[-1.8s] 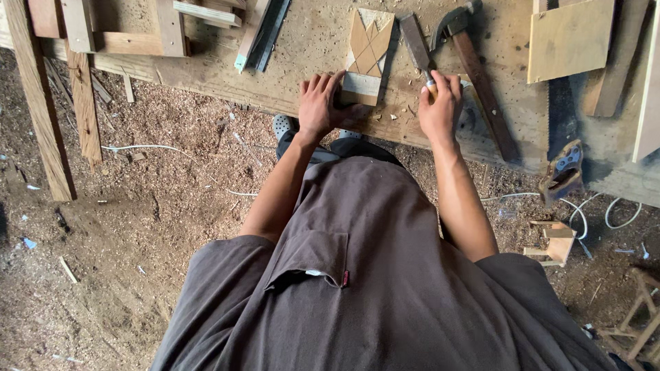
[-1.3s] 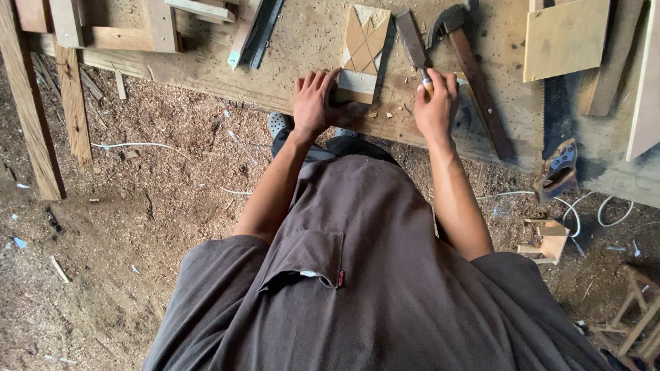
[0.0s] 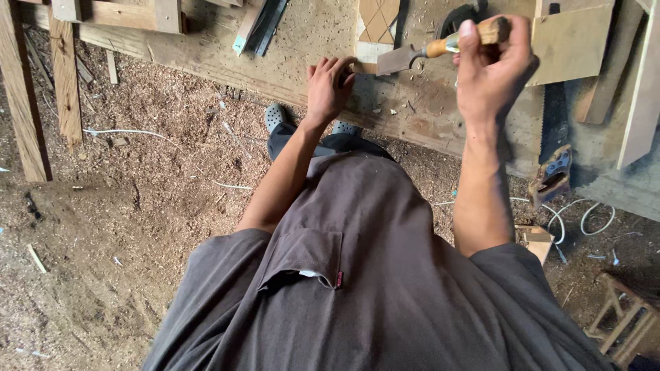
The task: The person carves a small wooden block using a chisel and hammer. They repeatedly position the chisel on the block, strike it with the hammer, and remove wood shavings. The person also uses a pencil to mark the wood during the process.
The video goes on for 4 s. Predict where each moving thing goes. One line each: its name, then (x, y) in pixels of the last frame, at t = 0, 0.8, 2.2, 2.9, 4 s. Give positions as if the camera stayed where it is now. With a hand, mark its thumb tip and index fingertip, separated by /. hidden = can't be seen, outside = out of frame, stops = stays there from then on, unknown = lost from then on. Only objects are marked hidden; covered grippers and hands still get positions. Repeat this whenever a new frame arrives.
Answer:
small wooden block with diamond markings: (376, 27) (376, 27) (376, 27) (376, 27) (376, 42)
wide chisel with wooden handle: (437, 47) (420, 68) (422, 65) (422, 66) (441, 63)
left hand: (354, 77)/(353, 59) (356, 77)/(354, 59) (358, 81)/(356, 61) (359, 81)/(355, 61) (351, 79)/(348, 42)
right hand: (468, 23)/(480, 32) (436, 57)/(450, 62) (431, 55)/(438, 58) (431, 56)/(435, 60) (454, 52)/(452, 55)

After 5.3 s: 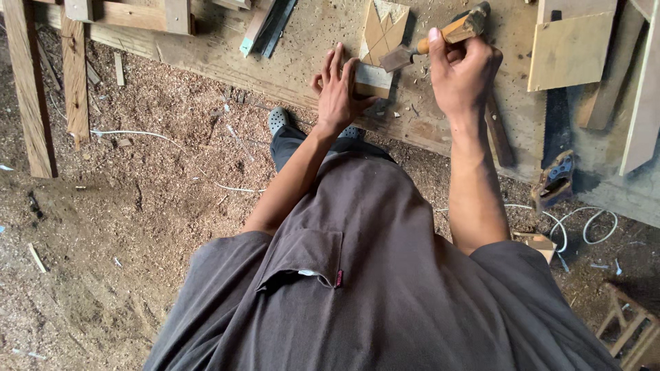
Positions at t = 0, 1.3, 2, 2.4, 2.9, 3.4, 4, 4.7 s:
small wooden block with diamond markings: (381, 48) (369, 39) (368, 25) (365, 20) stops
wide chisel with wooden handle: (427, 44) (462, 56) (428, 62) stops
dark pencil with white end: hidden hidden outside outside (398, 23) (390, 30) stops
left hand: (377, 104)/(356, 59) (375, 93)/(350, 51) (366, 67)/(349, 22) (372, 75)/(347, 20) (371, 72)/(340, 22) stops
right hand: (434, 30)/(431, 44) (506, 42)/(490, 51) (409, 2)/outside outside (386, 19)/(376, 28) (378, 27)/(377, 28) (375, 26)/(375, 29) (379, 27)/(378, 25)

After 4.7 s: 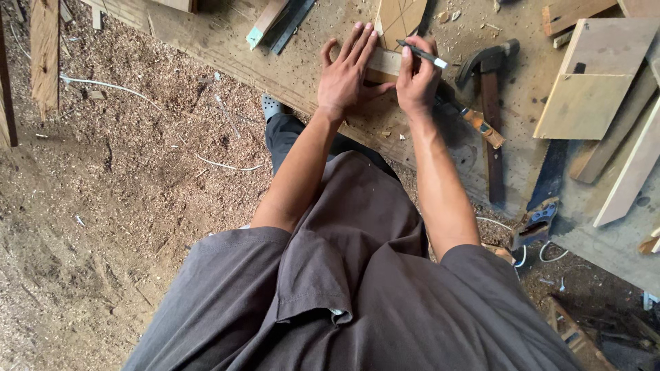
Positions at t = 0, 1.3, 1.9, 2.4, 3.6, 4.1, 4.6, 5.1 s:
small wooden block with diamond markings: (395, 31) (391, 33) (389, 32) (387, 34) (389, 33) (390, 35) (400, 41) (422, 37)
dark pencil with white end: (421, 53) (416, 49) (418, 44) (412, 47) (415, 49) (418, 44) (463, 39) (476, 26)
left hand: (393, 87)/(373, 28) (394, 86)/(372, 28) (394, 90)/(371, 28) (392, 88)/(370, 29) (393, 90)/(372, 29) (395, 88)/(371, 28) (394, 95)/(363, 27) (357, 78)/(379, 62)
right hand: (409, 47)/(407, 43) (406, 43)/(404, 40) (406, 40)/(402, 39) (402, 43)/(401, 40) (405, 47)/(403, 44) (406, 45)/(404, 46) (448, 35)/(438, 40) (458, 40)/(462, 44)

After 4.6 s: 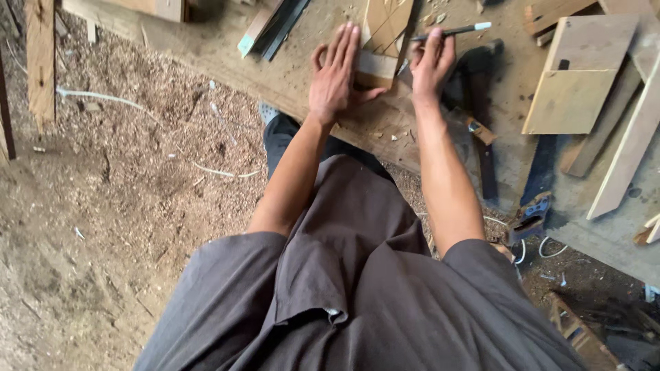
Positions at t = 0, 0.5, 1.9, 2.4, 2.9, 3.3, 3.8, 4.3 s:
small wooden block with diamond markings: (384, 38) (407, 33) (407, 45) (404, 36) (473, 97) (473, 97) (420, 61) (394, 56)
wide chisel with wooden handle: (464, 118) (464, 118) (438, 68) (437, 75) (421, 78) (396, 46) (384, 2) outside
dark pencil with white end: (451, 32) (459, 18) stops
left hand: (387, 92)/(352, 26) (350, 77)/(370, 60) (368, 89)/(357, 43) (370, 89)/(359, 52) (377, 77)/(386, 38) (437, 46)/(414, 47) (409, 0)/(392, 3) (391, 2)/outside
right hand: (438, 29)/(428, 35) (448, 33)/(452, 37) (473, 56)/(485, 63) (478, 74)/(486, 81) (428, 87)/(461, 81) (423, 84)/(437, 71) (375, 58)/(380, 41) (378, 48)/(369, 40)

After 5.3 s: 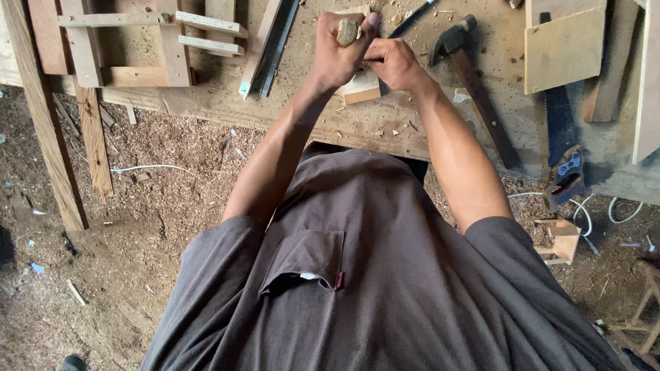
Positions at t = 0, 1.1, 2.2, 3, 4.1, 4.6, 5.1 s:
wide chisel with wooden handle: (349, 36) (366, 44) (366, 41) (364, 39) (373, 50) (338, 35) (311, 49)
claw hammer with dark wooden handle: (476, 90) (486, 89) (490, 37) (594, 28) (552, 39) (482, 75) (442, 115)
left hand: (373, 18)/(362, 45) (388, 31)/(370, 60) (390, 30)/(372, 57) (384, 32)/(370, 56) (392, 44)/(376, 65) (351, 15)/(349, 38) (279, 3)/(282, 27)
right hand: (369, 61)/(356, 61) (449, 89)/(481, 71) (480, 46)/(475, 43) (526, 30)/(511, 7) (504, 57)/(512, 42) (464, 60)/(484, 80) (432, 103)/(442, 115)

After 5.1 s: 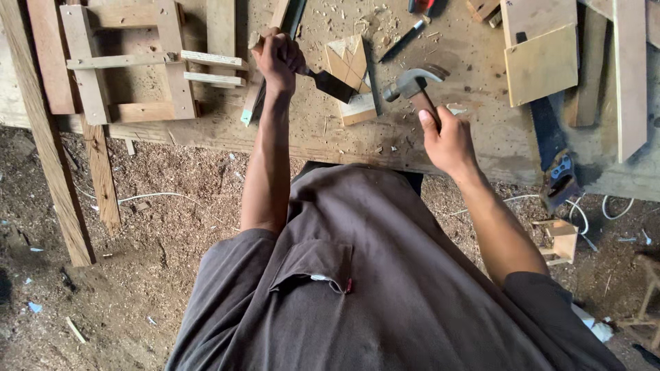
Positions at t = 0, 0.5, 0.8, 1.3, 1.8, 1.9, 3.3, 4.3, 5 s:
small wooden block with diamond markings: (351, 79) (351, 79) (351, 79) (357, 93) (354, 92) (354, 92) (351, 73) stops
wide chisel with wooden handle: (306, 72) (340, 55) (388, 51) (381, 49) (383, 51) (384, 51) (391, 61) stops
claw hammer with dark wooden handle: (431, 118) (428, 129) (425, 125) (400, 106) (393, 107) (393, 106) (509, 80) (532, 84) (470, 90)
left hand: (275, 33)/(279, 54) (346, 56)/(349, 50) (376, 39)/(388, 58) (368, 33)/(387, 56) (371, 36)/(387, 60) (369, 36)/(387, 61) (414, 51)/(398, 74) (410, 58)/(392, 77) (414, 58)/(404, 76)
right hand: (422, 112)/(432, 123) (410, 119)/(422, 132) (404, 110)/(412, 119) (376, 101)/(380, 99) (369, 98)/(374, 101) (369, 97)/(374, 103) (499, 79)/(504, 86) (513, 97)/(521, 92) (474, 90)/(488, 90)

